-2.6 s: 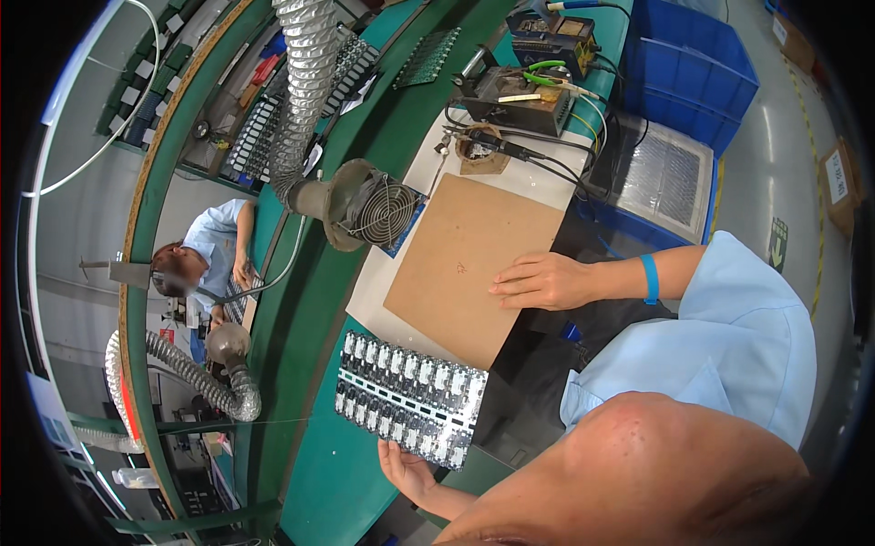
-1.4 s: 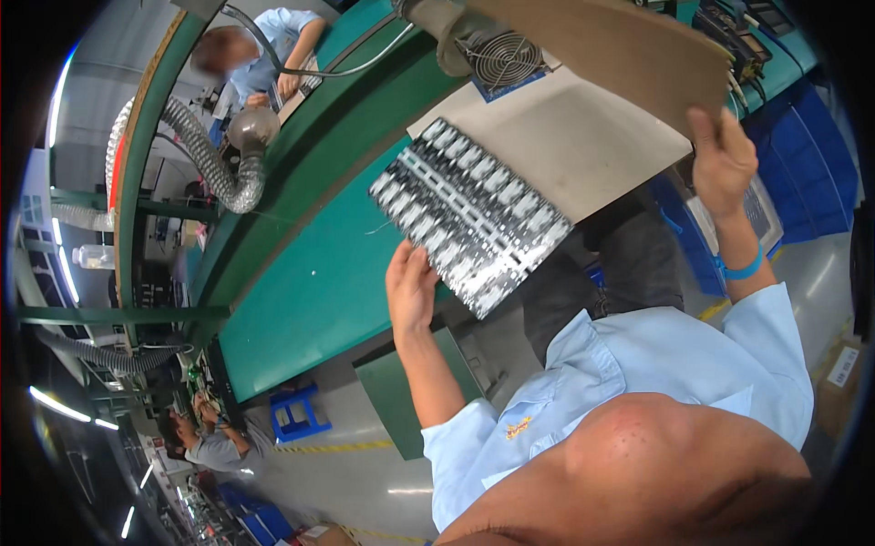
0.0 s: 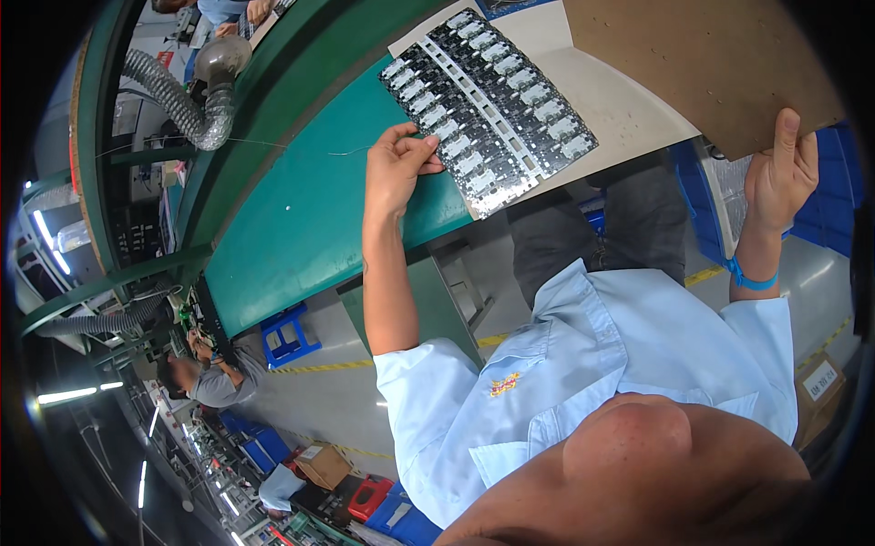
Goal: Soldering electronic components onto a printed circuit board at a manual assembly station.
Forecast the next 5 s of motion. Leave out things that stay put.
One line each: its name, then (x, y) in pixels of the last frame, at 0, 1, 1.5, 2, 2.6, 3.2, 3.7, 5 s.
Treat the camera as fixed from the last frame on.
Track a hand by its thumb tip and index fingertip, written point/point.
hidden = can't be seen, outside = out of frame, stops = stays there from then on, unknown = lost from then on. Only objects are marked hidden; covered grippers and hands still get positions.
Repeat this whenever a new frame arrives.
black circuit board panel with white components: (485, 109) (484, 106) (484, 106) (484, 107) (482, 108) (469, 113) (410, 192) (354, 221)
brown cardboard sheet: (697, 57) (692, 30) hidden hidden (685, 29) (685, 28) (588, 70) (516, 94)
left hand: (431, 138)/(420, 131) (435, 138)/(418, 132) (437, 138)/(419, 131) (436, 139)/(419, 131) (422, 131)/(418, 137) (417, 134)/(408, 128) (363, 243)/(351, 227) (331, 279)/(323, 250)

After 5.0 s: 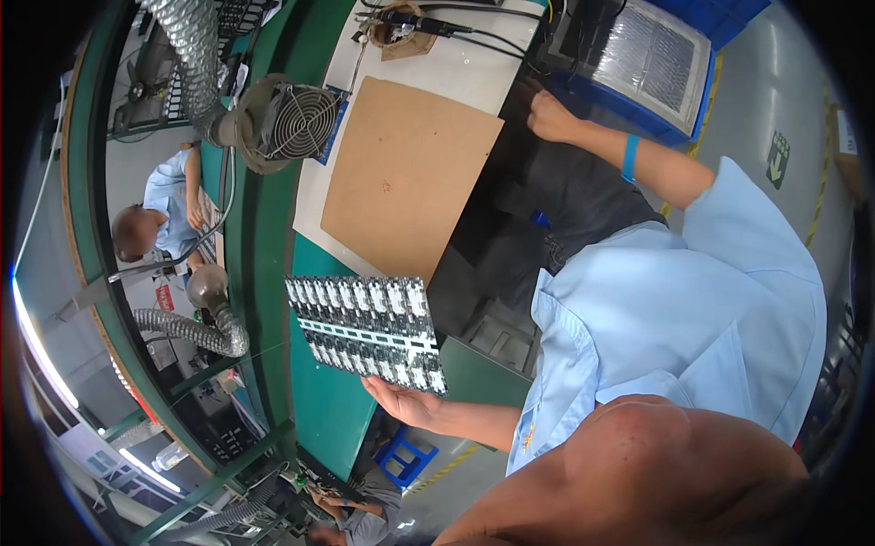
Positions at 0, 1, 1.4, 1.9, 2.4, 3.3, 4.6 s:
black circuit board panel with white components: (366, 334) (384, 334) (382, 336) (393, 339) (388, 353) (449, 429) (487, 374)
left hand: (374, 379)/(359, 364) (397, 397)/(380, 394) (397, 397)/(380, 395) (397, 395)/(382, 387) (396, 408)/(385, 404) (473, 476)/(458, 474) (510, 389)/(508, 396)
right hand: (523, 105)/(510, 86) (503, 45)/(504, 43) (571, 98)/(577, 101) (592, 110)/(610, 115) (615, 144)/(631, 141) (648, 193)/(661, 188) (455, 334)/(467, 334)

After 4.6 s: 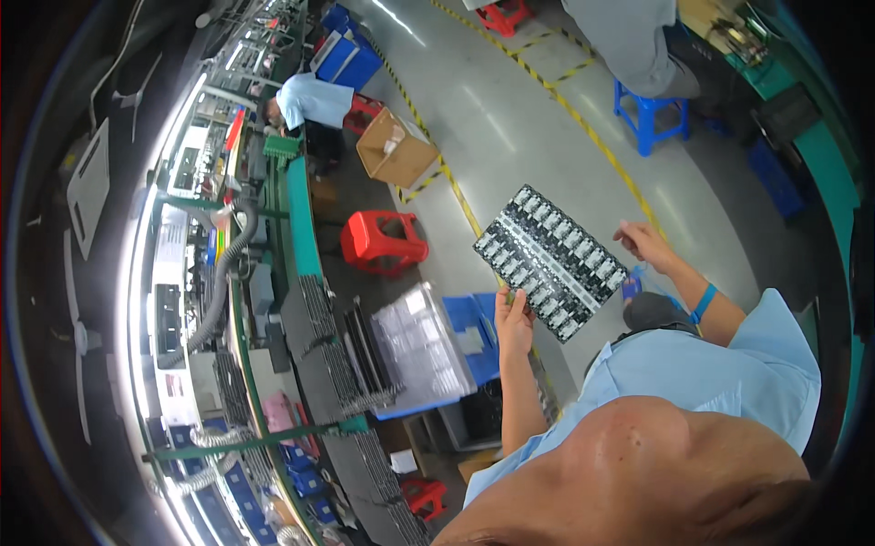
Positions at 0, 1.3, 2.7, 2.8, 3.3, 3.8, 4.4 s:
black circuit board panel with white components: (551, 262) (646, 354) (647, 354) (650, 351) (661, 343) (681, 333) (669, 332)
left hand: (520, 293)/(509, 286) (627, 262)/(628, 246) (655, 310)/(678, 291) (657, 309)/(680, 290) (669, 293)/(683, 288) (683, 290)/(692, 292) (676, 294)/(686, 297)
right hand: (625, 226)/(620, 244) (671, 321)/(678, 300) (627, 358)/(648, 362) (628, 357)/(649, 360) (636, 356)/(655, 359) (648, 347)/(664, 338) unknown

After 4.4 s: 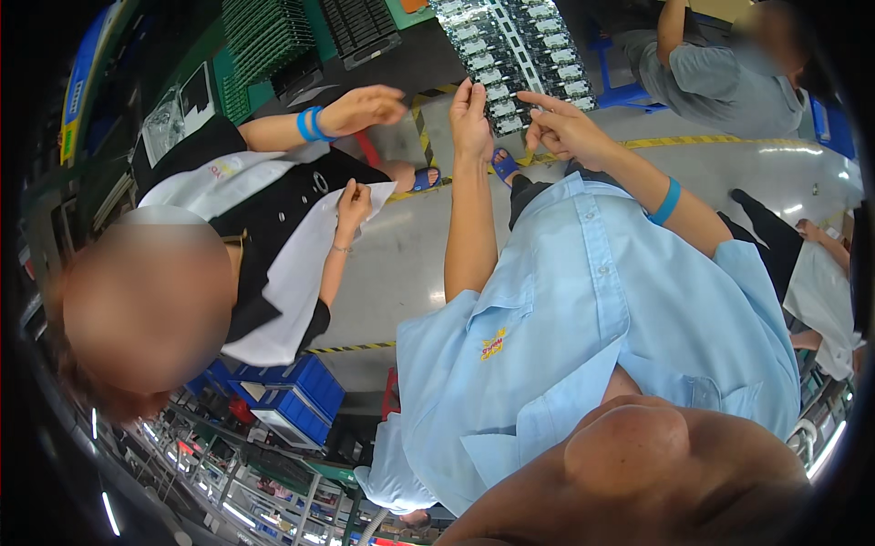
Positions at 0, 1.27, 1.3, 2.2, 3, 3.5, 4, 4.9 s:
black circuit board panel with white components: (517, 49) (650, 60) (657, 61) (709, 113) (709, 113) (709, 113) (709, 113) (644, 117)
left hand: (479, 87)/(482, 74) (468, 99)/(477, 86) (467, 99)/(475, 86) (604, 127)/(599, 120) (613, 79)/(608, 75) (639, 72)/(628, 65) (598, 134)/(588, 136) (640, 132)/(630, 102)

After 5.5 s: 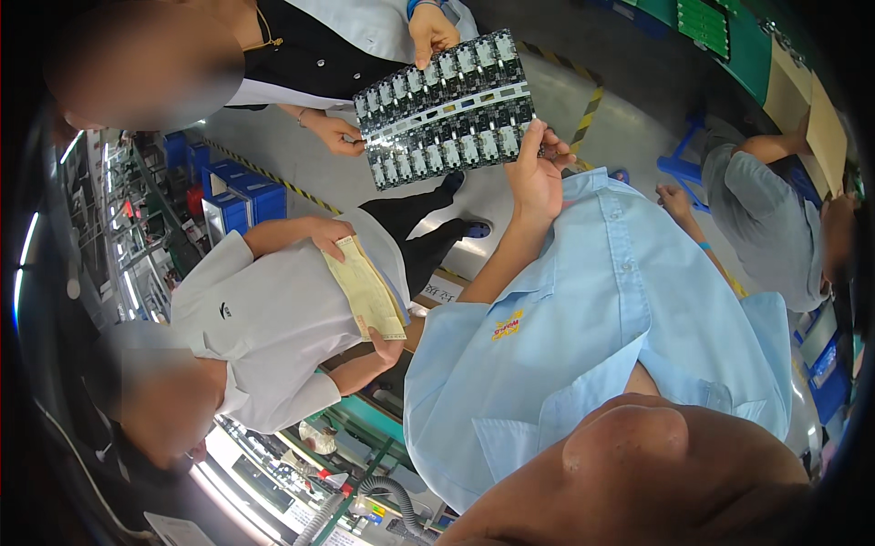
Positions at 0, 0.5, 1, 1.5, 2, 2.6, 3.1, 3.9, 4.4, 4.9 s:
black circuit board panel with white components: (446, 109) (443, 109) (440, 106) (442, 105) (406, 113) stops
left hand: (531, 127)/(544, 125) (524, 122)/(538, 127) (521, 121)/(535, 123) (534, 128)/(547, 122) (565, 158)/(557, 151) (562, 161)/(563, 163) (582, 158)/(582, 159) (612, 156)/(613, 155) (587, 166)/(587, 167) (605, 150)/(602, 153)
right hand: (659, 185)/(657, 194) (660, 186)/(657, 196) (659, 187)/(658, 196) (661, 186)/(660, 195) (676, 211)/(673, 219) (689, 244)/(683, 248) (704, 238)/(698, 242) (715, 258)/(708, 264) (718, 257)/(710, 262) (709, 264)/(701, 270)

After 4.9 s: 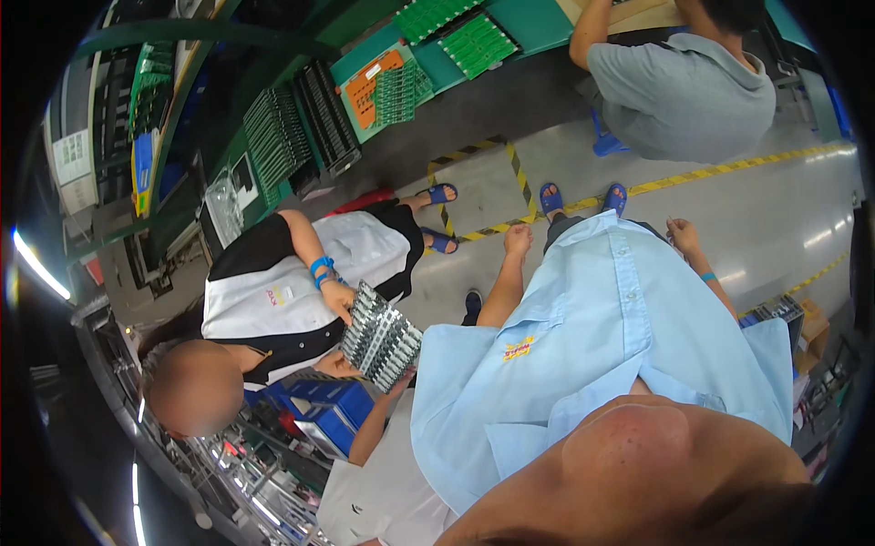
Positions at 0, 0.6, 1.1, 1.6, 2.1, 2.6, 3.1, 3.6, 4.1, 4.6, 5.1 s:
left hand: (526, 226)/(527, 228) (520, 196)/(519, 198) (415, 132)/(424, 133) (404, 126)/(410, 127) (406, 122)/(412, 125) (406, 122)/(411, 123) (403, 120)/(408, 123) (412, 117)/(416, 120) (413, 114)/(418, 117) stops
right hand: (668, 222)/(667, 231) (669, 214)/(668, 223) (640, 176)/(643, 187) (630, 172)/(634, 181) (625, 163)/(631, 172) (624, 159)/(628, 167) stops

